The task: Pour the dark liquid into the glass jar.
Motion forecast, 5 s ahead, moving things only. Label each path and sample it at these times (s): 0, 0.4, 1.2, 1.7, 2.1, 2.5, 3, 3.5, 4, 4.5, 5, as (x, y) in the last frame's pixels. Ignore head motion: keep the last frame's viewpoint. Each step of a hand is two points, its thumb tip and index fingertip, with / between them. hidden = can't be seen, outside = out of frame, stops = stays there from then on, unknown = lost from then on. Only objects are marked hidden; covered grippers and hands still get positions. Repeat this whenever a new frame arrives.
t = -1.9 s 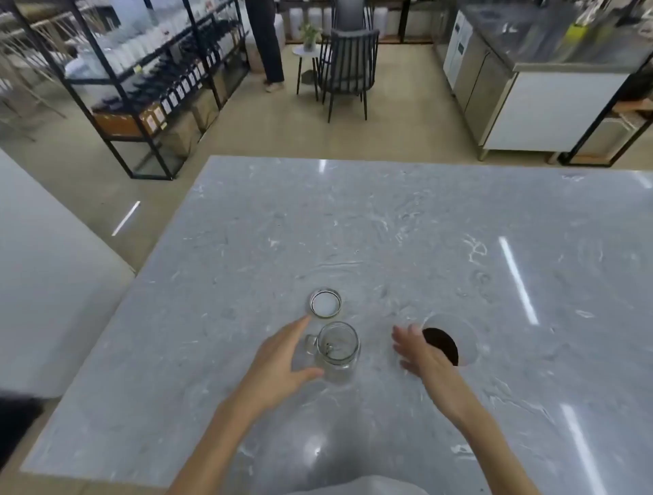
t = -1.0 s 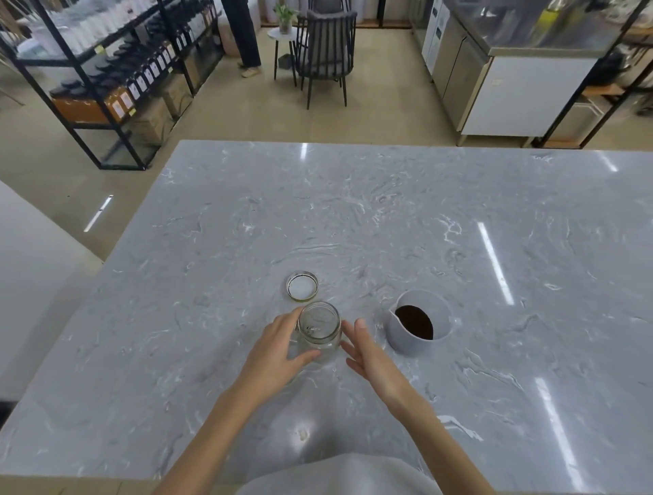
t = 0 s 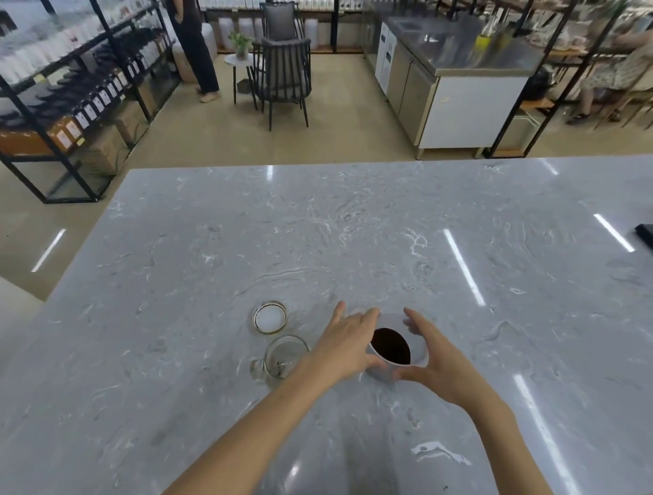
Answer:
glass jar with handle: (286, 362) (286, 362) (286, 362) (286, 362) (286, 362) (312, 365) (323, 360) (357, 342) (376, 281) (400, 246) (408, 228)
clear plastic measuring cup: (394, 346) (404, 347) (392, 344) (391, 351) (387, 355) (390, 359) (410, 353) (407, 298) (427, 225) (453, 160) (455, 116)
left hand: (390, 359)/(379, 308) (382, 358)/(389, 318) (382, 360)/(382, 308) (376, 354)/(372, 296) (285, 419)/(268, 349) (329, 403)/(310, 333) (337, 397)/(323, 336) (370, 374)/(353, 307) (396, 314)/(365, 255) (433, 259)/(388, 214) (448, 231)/(398, 195)
right hand: (387, 372)/(406, 306) (389, 382)/(412, 318) (378, 377)/(405, 308) (374, 373)/(396, 315) (379, 376)/(395, 321) (380, 390)/(392, 321) (399, 377)/(411, 322) (398, 328)/(377, 270) (417, 263)/(371, 213) (445, 206)/(390, 167) (450, 174)/(384, 143)

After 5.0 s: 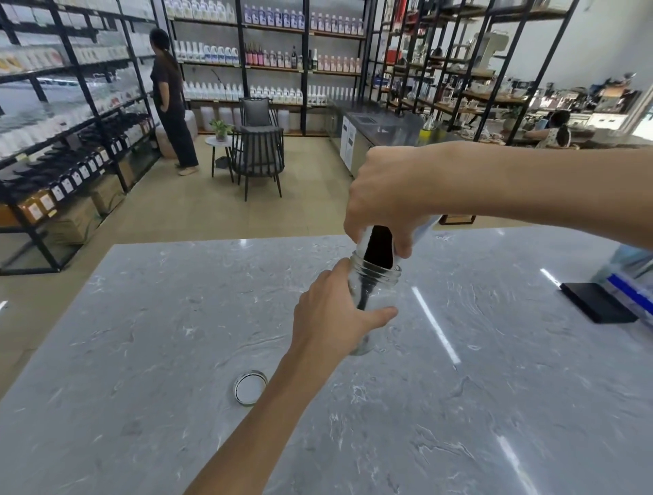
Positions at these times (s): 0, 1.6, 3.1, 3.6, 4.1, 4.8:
glass jar with handle: (369, 304) (369, 301) (357, 306) (354, 301) (346, 297) (340, 288)
clear plastic measuring cup: (393, 230) hidden hidden hidden (363, 207) (354, 200)
left hand: (399, 305)/(361, 277) (400, 302)/(363, 266) (387, 308)/(352, 271) (385, 303)/(348, 266) (376, 300)/(339, 265) (368, 289)/(332, 256)

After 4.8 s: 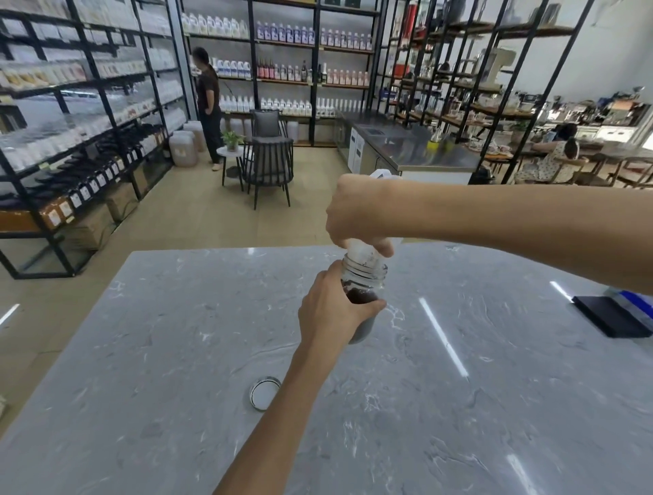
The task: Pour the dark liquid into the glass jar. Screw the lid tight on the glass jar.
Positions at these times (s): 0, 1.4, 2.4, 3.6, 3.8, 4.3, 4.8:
glass jar with handle: (360, 297) (355, 305) (305, 344) (289, 443) stops
clear plastic measuring cup: (374, 214) (378, 221) (391, 292) (354, 437) stops
left hand: (386, 299)/(351, 267) (377, 306)/(339, 272) (329, 366)/(302, 321) (299, 481)/(287, 416) (299, 484)/(287, 417) (249, 414)/(244, 392) (278, 407)/(276, 376)
right hand: (383, 262)/(338, 245) (358, 235)/(364, 242) (381, 310)/(374, 273) (356, 465)/(350, 394) (355, 466)/(350, 384) (356, 453)/(364, 371) (333, 350)/(330, 365)

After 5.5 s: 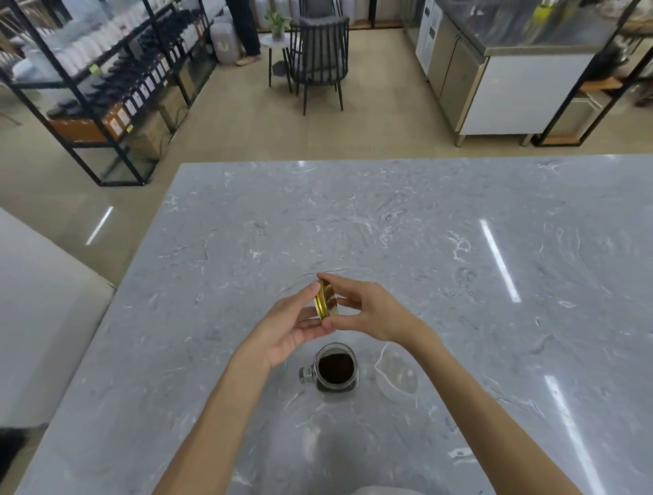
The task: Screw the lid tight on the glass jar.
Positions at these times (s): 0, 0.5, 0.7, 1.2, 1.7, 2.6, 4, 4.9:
glass jar with handle: (336, 369) (329, 374) (330, 374) (338, 374) (324, 371) (325, 380) (323, 383) (330, 382)
gold metal jar lid: (325, 300) (336, 363) (334, 366) (351, 342) (328, 363) (328, 371) (329, 378) (330, 379)
left hand: (324, 286)/(334, 293) (343, 408)/(335, 343) (348, 404)/(338, 346) (355, 398)/(341, 342) (343, 394)/(330, 342) (342, 404)/(337, 350) stops
right hand: (324, 321)/(318, 275) (335, 386)/(321, 339) (334, 390)/(317, 340) (348, 363)/(332, 318) (323, 386)/(304, 338) (321, 392)/(308, 350) (321, 397)/(310, 354) (313, 358)/(323, 304)

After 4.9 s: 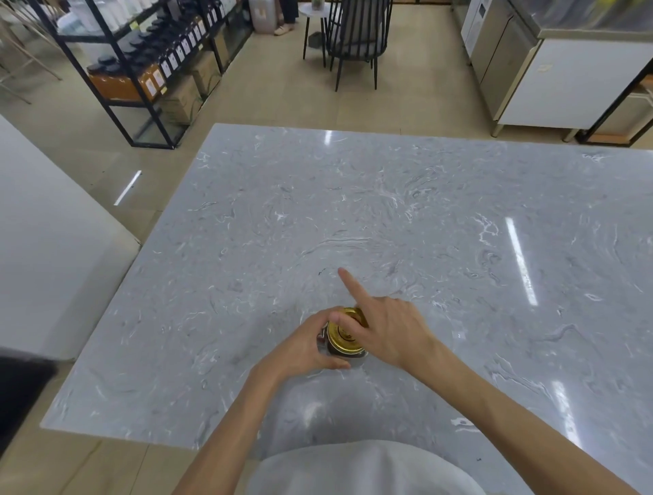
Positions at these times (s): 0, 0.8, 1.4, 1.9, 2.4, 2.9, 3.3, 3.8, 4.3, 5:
glass jar with handle: (344, 340) (307, 330) (298, 348) (301, 349) (308, 342) (312, 337) (319, 323) (328, 318) (323, 257) (332, 226)
gold metal jar lid: (348, 331) (313, 321) (303, 340) (312, 341) (318, 330) (322, 326) (326, 312) (328, 309) (326, 248) (330, 211)
left hand: (356, 363)/(351, 311) (326, 347)/(321, 306) (314, 362)/(318, 326) (320, 357)/(324, 332) (318, 352)/(319, 331) (329, 345)/(322, 325) (330, 328)/(324, 312) (329, 349)/(292, 309) (340, 275)/(326, 248) (333, 239)/(308, 215)
right hand: (333, 309)/(347, 261) (291, 325)/(299, 305) (287, 336)/(293, 328) (299, 330)/(299, 331) (303, 323)/(305, 321) (306, 321)/(308, 320) (307, 316)/(308, 300) (316, 334)/(340, 288) (329, 268)/(342, 237) (357, 220)/(374, 191)

